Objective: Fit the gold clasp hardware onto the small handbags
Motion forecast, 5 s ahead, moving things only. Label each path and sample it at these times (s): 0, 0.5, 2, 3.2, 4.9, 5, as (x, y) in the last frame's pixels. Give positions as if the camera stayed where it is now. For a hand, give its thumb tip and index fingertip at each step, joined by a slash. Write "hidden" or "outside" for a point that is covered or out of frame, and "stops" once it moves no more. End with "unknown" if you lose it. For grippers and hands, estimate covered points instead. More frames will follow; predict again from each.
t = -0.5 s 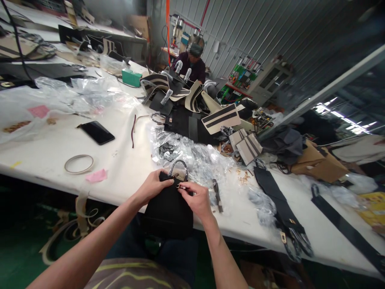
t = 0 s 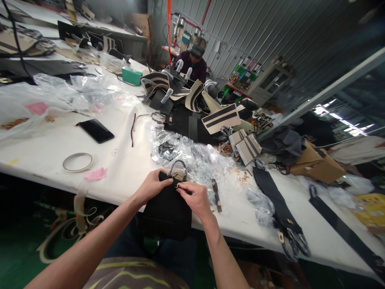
black handbag panel with handles and beige backing: (168, 207) (169, 206) (169, 205) (169, 207) (181, 200) (181, 199)
right hand: (180, 188)/(176, 186) (181, 188)/(176, 189) (178, 186)/(175, 190) (175, 190)/(173, 194) (179, 189)/(179, 176) (179, 189)/(179, 176)

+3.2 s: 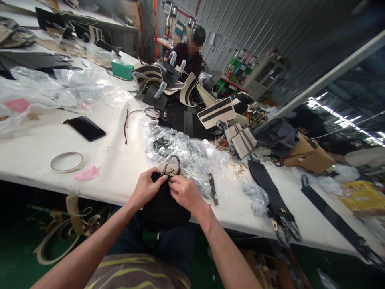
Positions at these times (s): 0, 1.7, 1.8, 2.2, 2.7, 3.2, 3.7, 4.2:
black handbag panel with handles and beige backing: (165, 203) (177, 196) (177, 195) (176, 196) (175, 197) (172, 199) (167, 202) (167, 207)
small gold strap fitting: hidden hidden hidden hidden hidden (236, 160) (179, 192) (174, 195)
right hand: (171, 186)/(169, 191) (175, 185)/(175, 172) (174, 185)/(174, 172) unknown

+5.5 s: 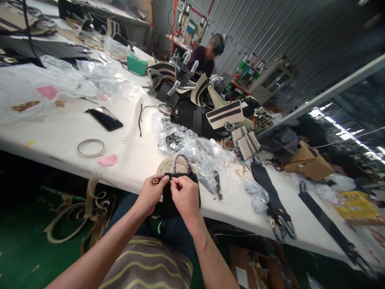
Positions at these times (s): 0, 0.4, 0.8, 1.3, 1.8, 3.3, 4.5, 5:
black handbag panel with handles and beige backing: (171, 197) (179, 193) (188, 191) hidden hidden (183, 205) (186, 200) (186, 200)
small gold strap fitting: hidden hidden hidden hidden (252, 166) (196, 188) (200, 185) (200, 185)
right hand: (174, 181)/(171, 187) (171, 183)/(168, 184) (188, 183)/(185, 176) (243, 166)/(246, 167) (257, 163)/(252, 164) (200, 189)/(199, 192) (202, 186)/(198, 186) (200, 187)/(197, 185)

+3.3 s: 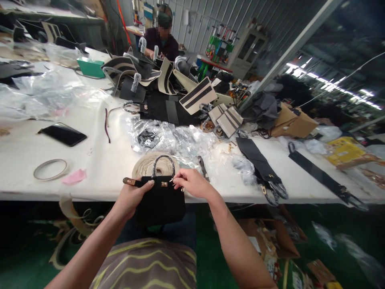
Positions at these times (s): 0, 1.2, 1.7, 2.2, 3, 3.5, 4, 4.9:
black handbag panel with handles and beige backing: (160, 201) (165, 195) (165, 195) (167, 196) (165, 197) (162, 197) (162, 199) (159, 198)
gold turn-lock clasp: (164, 184) (169, 178) (169, 178) (172, 179) (166, 183) (163, 183) stops
small gold strap fitting: (173, 181) (180, 176) (180, 176) (180, 177) (181, 179) (177, 179) stops
right hand: (176, 180)/(176, 183) (181, 176)/(178, 178) (180, 178)/(177, 176) (180, 179)/(179, 177) (179, 180)/(178, 176) (175, 181)/(176, 175) (174, 180)/(173, 178) (173, 179)/(171, 176)

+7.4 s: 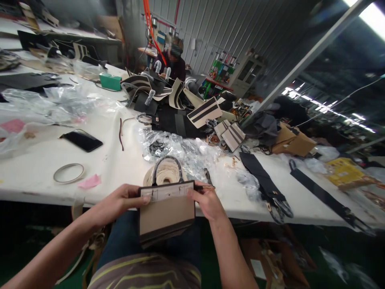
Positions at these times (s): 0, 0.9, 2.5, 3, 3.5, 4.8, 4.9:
black handbag panel with handles and beige backing: (167, 212) (165, 199) (167, 194) (171, 185) (169, 187) (169, 198) (168, 197)
left hand: (153, 199)/(148, 208) (157, 176)/(151, 178) unknown
right hand: (187, 189)/(185, 186) (180, 177)/(182, 181) (181, 178)/(181, 169) (183, 177)/(182, 168) (183, 178)/(183, 168) stops

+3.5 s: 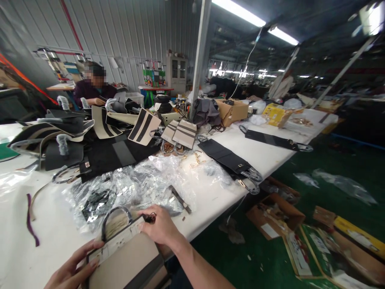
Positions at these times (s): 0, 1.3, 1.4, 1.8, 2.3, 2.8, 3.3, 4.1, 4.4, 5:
black handbag panel with handles and beige backing: (125, 257) (126, 278) (126, 276) (122, 280) (122, 282) (117, 286) outside outside stops
small silver backing plate: hidden hidden hidden hidden (96, 213) (116, 251) (120, 249) (120, 250) (118, 253) (111, 258)
left hand: (97, 253)/(99, 245) (96, 263)/(101, 252) (95, 263)/(102, 252) (93, 267)/(100, 253) (90, 272)/(98, 255) (96, 266)/(101, 252) (100, 268)/(102, 255) outside/(109, 260) outside/(111, 259) outside/(106, 266)
right hand: (140, 228)/(136, 214) (139, 229)/(137, 217) (140, 229)/(139, 217) (125, 201)/(123, 201) (98, 214)/(95, 215) (120, 249)/(121, 252) (125, 244)/(126, 245) (121, 246)/(123, 246) (120, 247)/(122, 246) (117, 251)/(109, 260)

